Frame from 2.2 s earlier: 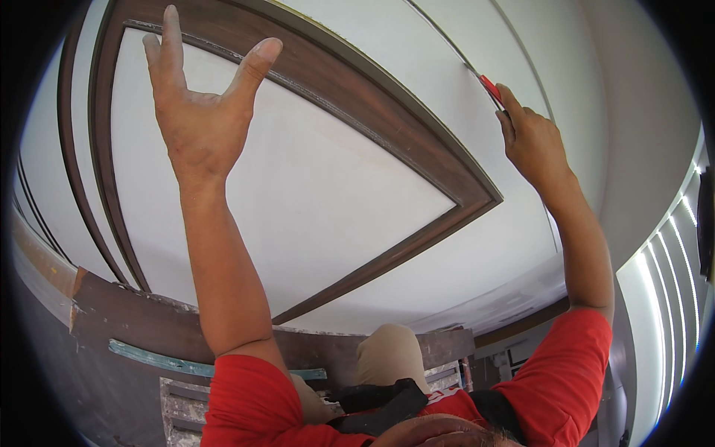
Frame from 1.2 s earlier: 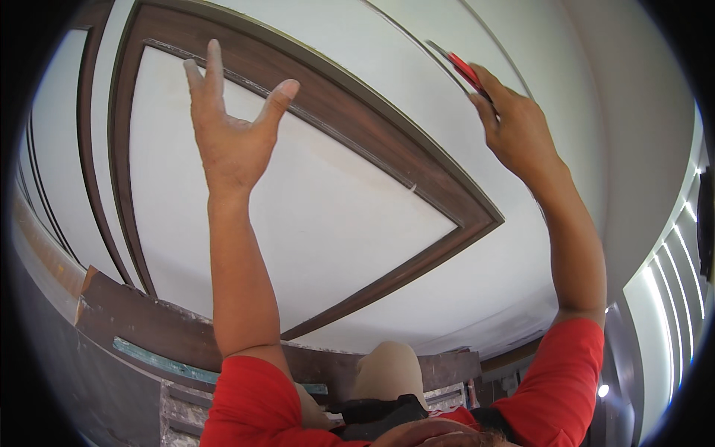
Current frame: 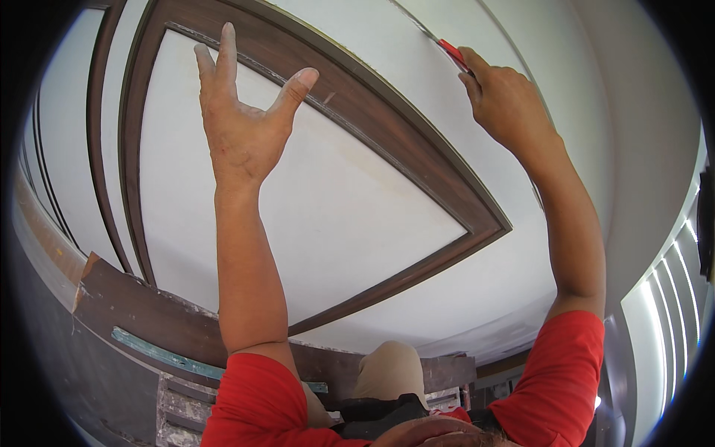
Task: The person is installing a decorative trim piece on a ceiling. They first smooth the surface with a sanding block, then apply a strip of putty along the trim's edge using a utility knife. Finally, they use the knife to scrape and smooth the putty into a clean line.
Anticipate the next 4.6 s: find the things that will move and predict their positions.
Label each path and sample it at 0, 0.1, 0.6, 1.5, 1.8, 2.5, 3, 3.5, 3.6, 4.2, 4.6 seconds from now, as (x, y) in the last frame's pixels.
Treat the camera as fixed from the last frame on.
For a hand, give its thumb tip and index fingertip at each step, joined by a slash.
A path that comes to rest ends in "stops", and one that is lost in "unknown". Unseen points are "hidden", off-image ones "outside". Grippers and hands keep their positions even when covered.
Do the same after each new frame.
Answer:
red utility knife: (455, 55) (461, 62) (492, 104) (472, 72) (469, 73) (469, 74) (459, 79) (456, 63) (453, 59) (441, 59) (440, 53)
left hand: (320, 77)/(226, 31) (323, 77)/(228, 31) (328, 88)/(236, 36) unknown
right hand: (470, 79)/(473, 63) (477, 87)/(478, 70) (503, 128)/(505, 104) (481, 92)/(483, 72) (481, 93)/(481, 75) (479, 95)/(480, 76) (467, 107)/(465, 73) (464, 83)/(464, 62) (462, 79)/(461, 58) (447, 86)/(447, 59) (448, 71)/(446, 49)

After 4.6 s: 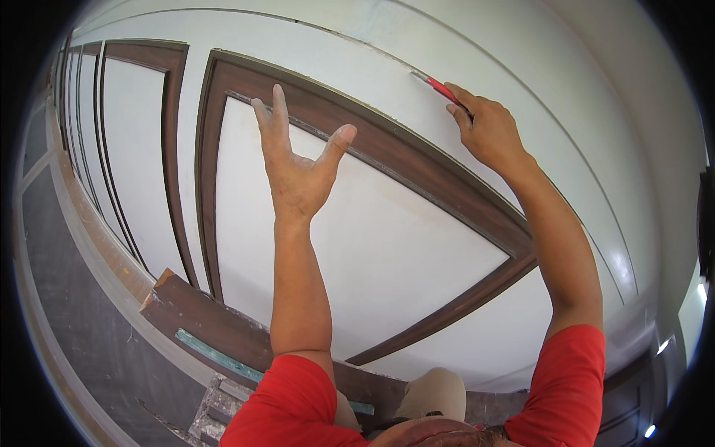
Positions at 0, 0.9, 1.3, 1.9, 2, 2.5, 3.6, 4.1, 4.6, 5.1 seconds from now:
red utility knife: (445, 92) (435, 82) (430, 75) (425, 76) (425, 74) (420, 74) (421, 71) (433, 86) (437, 84) (445, 95)
right hand: (453, 106)/(450, 86) (441, 98)/(441, 77) (438, 86)/(438, 71) (431, 93)/(432, 73) (430, 88)/(432, 70) (430, 97)/(431, 75) (432, 83)/(432, 69) (448, 109)/(438, 83) (444, 101)/(444, 80) (456, 119)/(451, 93)

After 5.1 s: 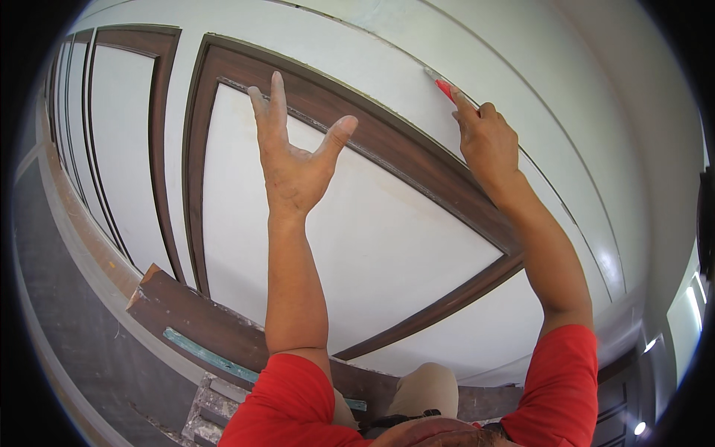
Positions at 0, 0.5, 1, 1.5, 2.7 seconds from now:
red utility knife: (448, 92) (452, 97) (462, 96) (540, 195) (550, 259)
thin white putty strip: hidden hidden (408, 61) (431, 73) hidden
right hand: (458, 116)/(454, 90) (459, 121)/(453, 94) (461, 120)/(465, 92) (526, 206)/(550, 190) (553, 267)/(546, 254)

